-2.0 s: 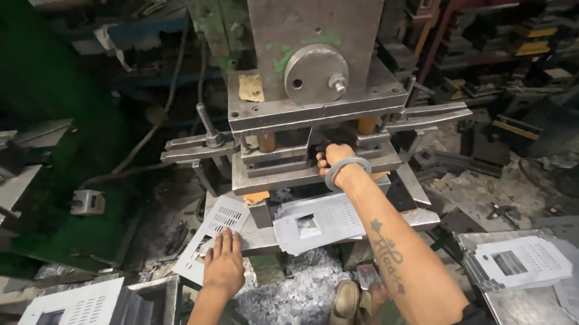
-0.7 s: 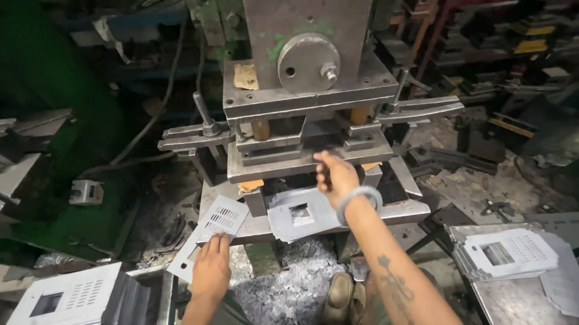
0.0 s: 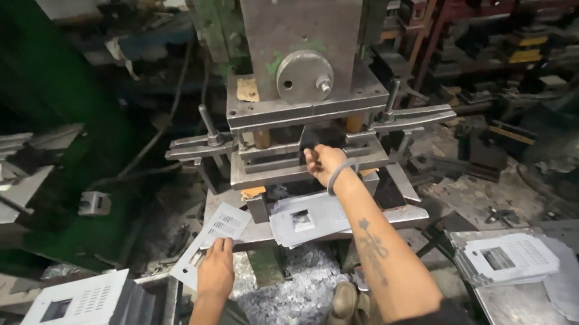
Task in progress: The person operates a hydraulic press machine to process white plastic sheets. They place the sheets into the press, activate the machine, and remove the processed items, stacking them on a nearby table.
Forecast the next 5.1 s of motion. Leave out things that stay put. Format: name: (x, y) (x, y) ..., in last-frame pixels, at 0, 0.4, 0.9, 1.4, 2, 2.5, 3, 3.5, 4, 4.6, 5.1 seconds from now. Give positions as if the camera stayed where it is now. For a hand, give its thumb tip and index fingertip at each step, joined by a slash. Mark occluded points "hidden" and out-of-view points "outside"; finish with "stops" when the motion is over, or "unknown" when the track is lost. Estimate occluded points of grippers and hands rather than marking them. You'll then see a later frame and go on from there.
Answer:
white slotted sheet: hidden (314, 168) (314, 215) (314, 215) (314, 215) (314, 215) (314, 215) (314, 215) hidden hidden hidden
white slotted sheet: (212, 242) (211, 244) (224, 229) (297, 252) (326, 146) (311, 147) (312, 147) (317, 171) (321, 196) (318, 218) hidden
stack of corner-notched white sheets: (312, 219) (312, 219) (312, 219) (312, 219) (312, 219) (312, 219) (312, 219) (312, 219) (312, 219) (318, 218) (324, 230)
left hand: (226, 258)/(228, 246) (226, 259)/(228, 246) (208, 264)/(210, 242) (272, 292)/(265, 250) (249, 275)/(235, 226) (249, 273)/(234, 228) (250, 273)/(234, 227) (250, 272)/(234, 226) (252, 270)/(234, 227) (279, 234)/(279, 243) (301, 256)/(302, 258)
right hand: (317, 147)/(314, 148) (330, 178)/(327, 186) (327, 257)/(322, 272) (310, 256)/(305, 257) (322, 166)/(317, 170) (324, 144)/(317, 146) (320, 150)/(316, 151) (321, 147)/(316, 148) (339, 212)/(334, 215) (338, 255)/(331, 264) (345, 230)/(330, 234)

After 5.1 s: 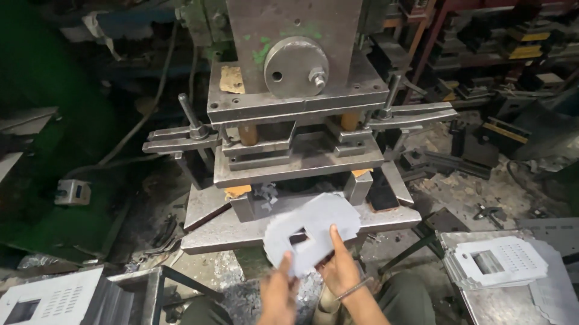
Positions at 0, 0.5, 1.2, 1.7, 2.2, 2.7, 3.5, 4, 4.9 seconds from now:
stack of corner-notched white sheets: (311, 233) (325, 275) (313, 250) (306, 193) (305, 179) (306, 175) (307, 178) (308, 185) (311, 189)
left hand: (287, 255)/(289, 257) (250, 292)/(276, 288) (311, 251)/(299, 224) (302, 210)/(290, 193) (308, 203)/(285, 181) (309, 200)/(291, 180) (306, 197)/(293, 182) (307, 202)/(299, 187) (306, 202)/(299, 192)
right hand: (334, 229)/(319, 233) (335, 272)/(333, 265) (316, 269)/(318, 245) (310, 215)/(310, 193) (318, 202)/(318, 183) (318, 200)/(316, 181) (311, 203)/(314, 183) (313, 204)/(316, 196) (305, 216)/(306, 213)

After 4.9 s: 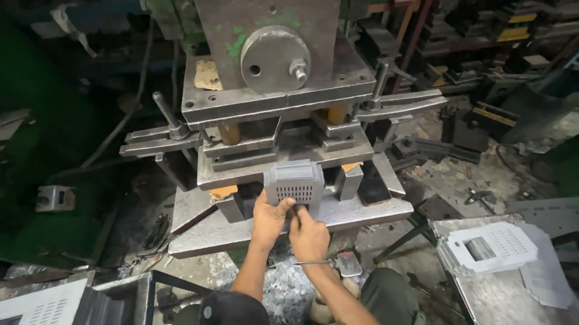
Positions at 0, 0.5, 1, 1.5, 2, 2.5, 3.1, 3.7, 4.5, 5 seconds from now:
stack of corner-notched white sheets: (294, 188) (295, 187) (294, 190) (297, 182) (410, 239) (446, 229) (455, 235) (466, 244) hidden hidden
thick stack of white slotted sheets: hidden hidden hidden hidden hidden hidden hidden hidden (213, 143) (248, 164)
left hand: (294, 199)/(287, 189) (293, 200)/(286, 188) (295, 202)/(286, 190) (304, 197)/(296, 190) (414, 225)/(394, 244) (454, 214)/(426, 195) (435, 229)/(452, 208) (457, 243)/(450, 208) (341, 212)/(340, 203) (264, 153)/(251, 139)
right hand: (294, 213)/(295, 210) (304, 216)/(302, 209) (306, 235)/(319, 229) (314, 195)/(326, 186) (428, 229)/(414, 240) (469, 235)/(467, 243) (473, 245)/(476, 256) (483, 258)/(479, 270) (396, 260)/(402, 254) (379, 277)/(373, 274)

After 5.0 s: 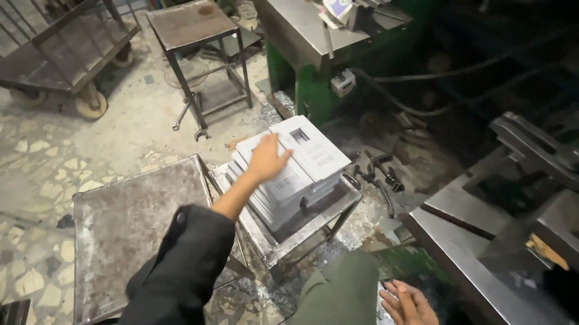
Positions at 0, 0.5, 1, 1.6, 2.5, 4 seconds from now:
thick stack of white slotted sheets: (274, 170) (262, 203) (242, 225) (221, 231) (184, 277) (196, 194)
left hand: (291, 155)/(278, 139) (247, 184)/(236, 171) (229, 205)/(225, 188) (207, 211)/(200, 196) (151, 265)/(170, 267) (151, 198)/(157, 199)
right hand: (406, 291)/(399, 286) (369, 290)/(362, 287) (295, 244)/(292, 250) (246, 248)/(238, 249) (217, 254)/(224, 256) unknown

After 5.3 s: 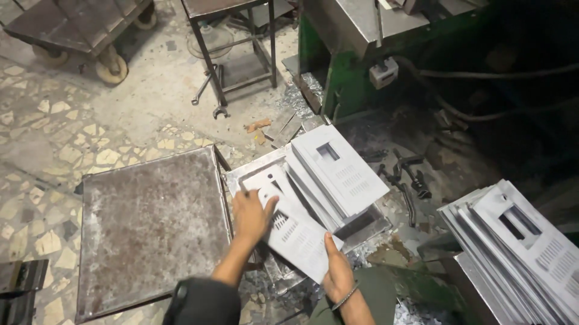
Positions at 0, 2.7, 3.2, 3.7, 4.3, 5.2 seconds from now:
small stack of white slotted sheets: (339, 170) (326, 174) (318, 190) (314, 189) (317, 204) (315, 230)
left hand: (278, 199)/(256, 192) (365, 177)/(348, 176) (354, 192)/(340, 185) (314, 161)/(290, 153) (315, 174)/(287, 164) (298, 206)/(282, 194)

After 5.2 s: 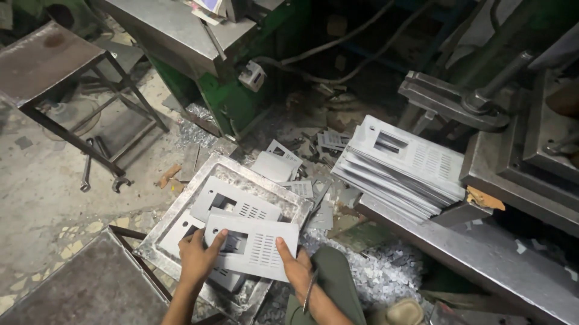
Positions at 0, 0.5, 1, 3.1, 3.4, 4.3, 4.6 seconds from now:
small stack of white slotted sheets: (251, 246) (253, 248) (257, 253) (384, 138) (380, 140) (450, 173) (450, 173)
white slotted sheet: hidden hidden hidden (385, 133) (377, 135) (362, 154) (529, 296)
left hand: (225, 234)/(207, 232) (230, 236)/(206, 231) (234, 244)/(218, 244) (346, 120)/(344, 124) (330, 122)/(328, 122) (305, 165)/(316, 165) (456, 259)/(458, 267)

